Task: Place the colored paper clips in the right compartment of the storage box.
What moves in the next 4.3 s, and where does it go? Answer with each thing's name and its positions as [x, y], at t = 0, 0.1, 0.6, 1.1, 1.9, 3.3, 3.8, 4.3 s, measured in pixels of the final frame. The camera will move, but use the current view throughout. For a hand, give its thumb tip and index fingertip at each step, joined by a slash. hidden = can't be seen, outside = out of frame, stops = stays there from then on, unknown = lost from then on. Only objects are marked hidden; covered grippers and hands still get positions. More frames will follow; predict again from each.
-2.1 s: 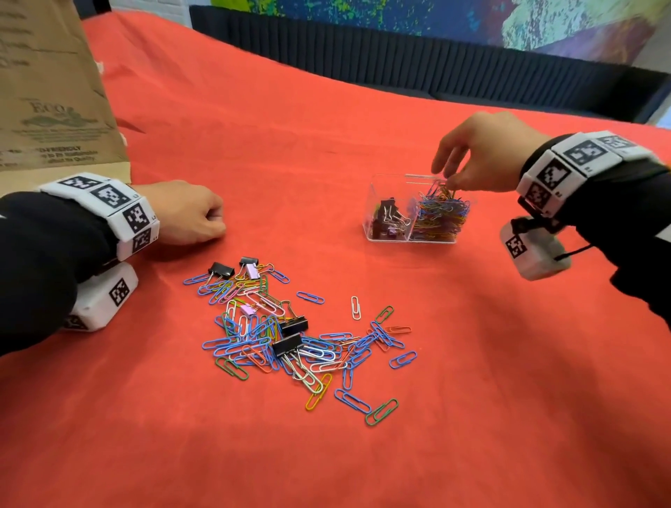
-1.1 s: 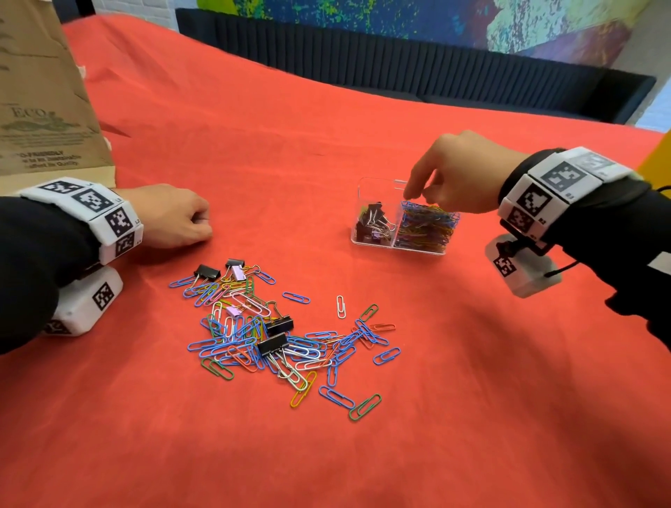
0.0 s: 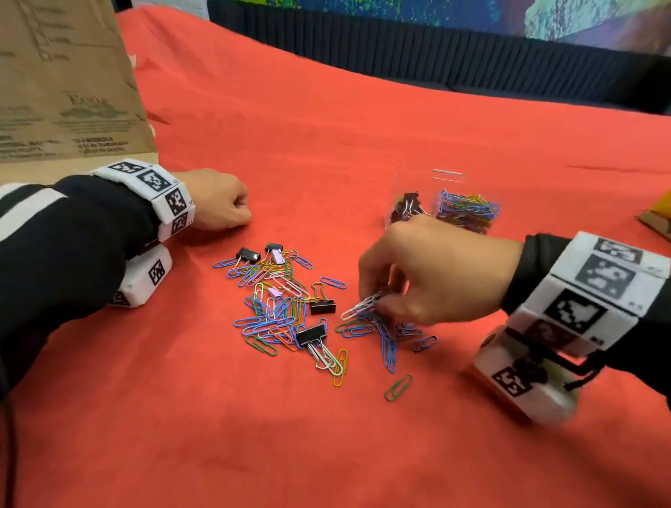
bunch of white and blue paper clips: [365, 306] [381, 282] [494, 158] [469, 198] hidden hidden hidden hidden
bunch of blue, green and red paper clips: [396, 337] [396, 337] [396, 337] [396, 337] [396, 337] [477, 187] [465, 197] hidden
right hand: [385, 302]/[372, 307] [399, 282]/[389, 287] [500, 157]/[492, 157] [497, 174]/[474, 175] [404, 404]/[342, 290] [477, 180]/[460, 177] [483, 189]/[454, 194] [477, 174]/[449, 183]

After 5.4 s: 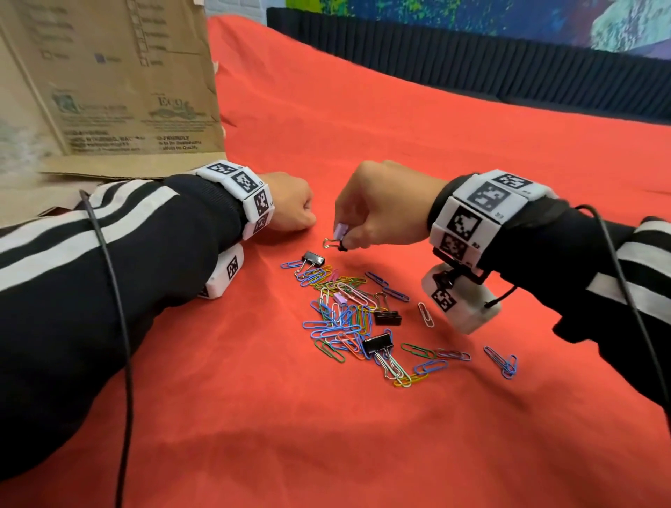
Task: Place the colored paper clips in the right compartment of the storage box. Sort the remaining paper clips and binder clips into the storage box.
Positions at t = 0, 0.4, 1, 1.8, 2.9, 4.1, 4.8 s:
small black binder clip: [312, 258] [306, 264] [426, 179] [496, 205] hidden hidden hidden
small pink binder clip: [341, 230] [296, 287] [296, 287] [296, 287] [296, 287] hidden [320, 232]
small pink binder clip: [340, 297] [340, 297] [340, 297] [340, 297] [340, 297] hidden [378, 260]
black binder clip with gold handles: [387, 317] [387, 317] [387, 317] [387, 317] [375, 264] hidden hidden
black binder clip with silver handles: [377, 344] [377, 344] [377, 344] [377, 344] [377, 344] [377, 347] [342, 261]
left hand: [309, 216]/[298, 220] [301, 229]/[289, 227] [304, 214]/[291, 219] [308, 215]/[295, 220] [320, 210]/[307, 211] [396, 346]/[390, 328] [350, 277]/[341, 256]
right hand: [343, 241]/[337, 240] [307, 259]/[302, 258] [432, 183]/[433, 177] [483, 193]/[498, 191] [382, 252]/[362, 273] [378, 266]/[371, 265] [385, 258]/[372, 262]

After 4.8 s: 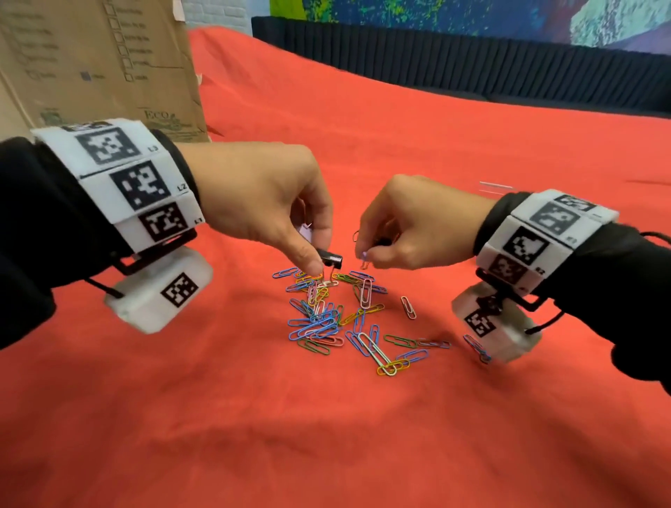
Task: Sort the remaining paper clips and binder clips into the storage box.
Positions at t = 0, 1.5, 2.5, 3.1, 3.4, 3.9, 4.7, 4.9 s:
bunch of blue, white and green paper clips: hidden [480, 347] [421, 326] [411, 315] [415, 318] [447, 313] [506, 204] hidden
left hand: [336, 273]/[327, 254] [395, 178]/[406, 178] [306, 219]/[303, 217] [304, 219]/[297, 220] stops
right hand: [371, 254]/[358, 259] [515, 258]/[499, 255] [443, 316]/[433, 320] [425, 309]/[413, 303] [407, 356]/[383, 316] [456, 317]/[447, 315] [532, 193]/[500, 196] [524, 198]/[485, 208]

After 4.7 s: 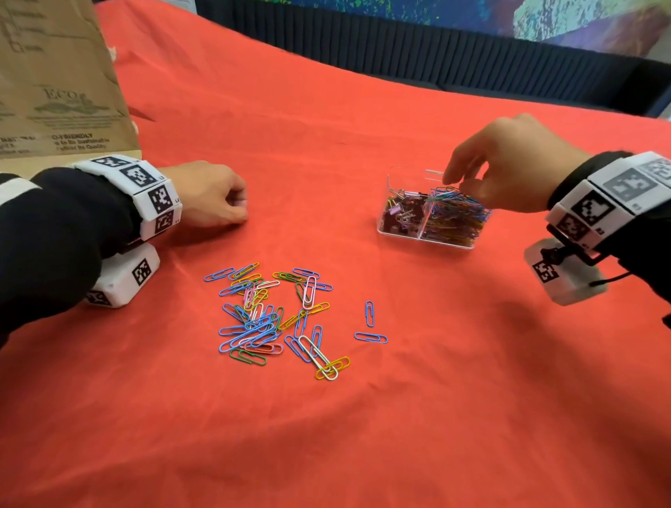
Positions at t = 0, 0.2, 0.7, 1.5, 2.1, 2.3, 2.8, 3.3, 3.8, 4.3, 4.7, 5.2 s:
bunch of blue, pink and yellow paper clips: [310, 290] [310, 290] [310, 290] [310, 290] [310, 290] [316, 285] [314, 303] [366, 261] [471, 182] [461, 183] [452, 193] hidden
right hand: [474, 182]/[445, 185] [468, 187]/[431, 197] [480, 175]/[445, 191] [422, 235]/[397, 233] [376, 314]/[361, 316] [327, 281]/[306, 278] [312, 301]/[282, 303] [368, 260]/[372, 263] [488, 184]/[477, 185] [481, 182]/[468, 185] [484, 183]/[465, 181] [463, 183]/[433, 193]

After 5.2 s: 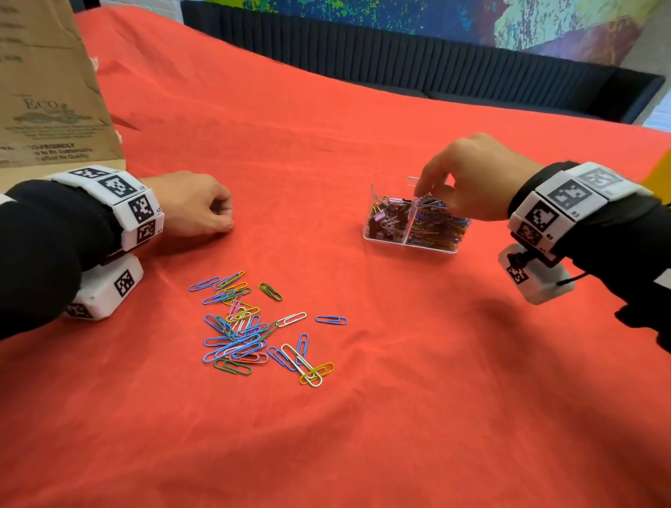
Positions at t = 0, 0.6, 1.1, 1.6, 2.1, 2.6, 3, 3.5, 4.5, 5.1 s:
bunch of white, yellow and blue paper clips: [301, 364] [301, 364] [301, 364] [301, 364] [301, 364] [301, 364] [301, 364] [301, 364] [301, 364] [306, 339]
right hand: [443, 188]/[415, 198] [410, 191]/[403, 193] [406, 201]/[405, 193] [403, 214]/[409, 195] [402, 206]/[406, 204] [408, 221]/[408, 200] [404, 217]/[410, 201] [442, 180]/[440, 172] [330, 317]/[318, 293] [310, 353]/[289, 357]

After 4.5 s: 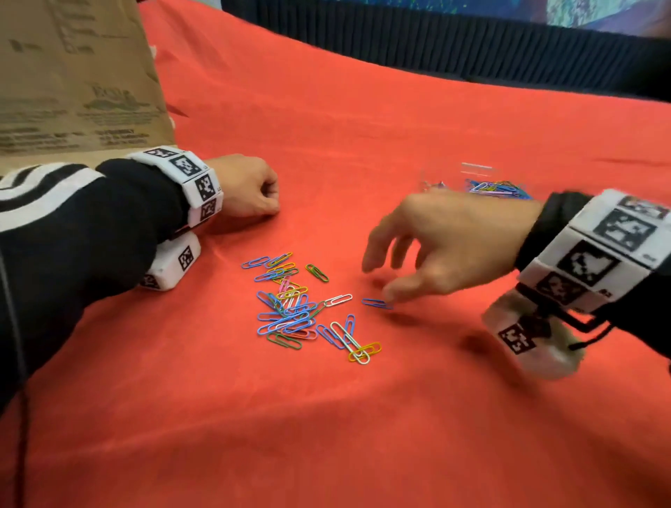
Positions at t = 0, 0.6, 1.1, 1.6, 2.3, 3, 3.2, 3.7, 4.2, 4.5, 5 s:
bunch of white, yellow and blue paper clips: [350, 342] [355, 320] [489, 185] [502, 185] hidden hidden hidden hidden hidden hidden hidden
bunch of mostly blue paper clips: hidden hidden [283, 308] [283, 308] [283, 308] [341, 300] [353, 290] [487, 165] [498, 188] [497, 189] [503, 188]
small bunch of colored paper clips: hidden hidden hidden hidden hidden [394, 299] [462, 233] [512, 180] [525, 182] hidden hidden
left hand: [276, 206]/[265, 208] [276, 206]/[267, 208] [276, 208]/[264, 209] [276, 207]/[266, 209] [309, 250]/[286, 241] [337, 306]/[333, 295] [352, 296]/[346, 290] [483, 169]/[467, 172] [513, 181]/[506, 169] [504, 179]/[503, 161] [498, 190]/[501, 175]
right hand: [379, 300]/[366, 275] [360, 333]/[339, 335] [497, 181]/[490, 174] [523, 182]/[504, 182] [352, 314]/[323, 269] [402, 296]/[385, 302] [474, 235]/[464, 230] [525, 177]/[516, 176] [546, 176]/[520, 180] [542, 178]/[524, 168] [531, 191]/[516, 185]

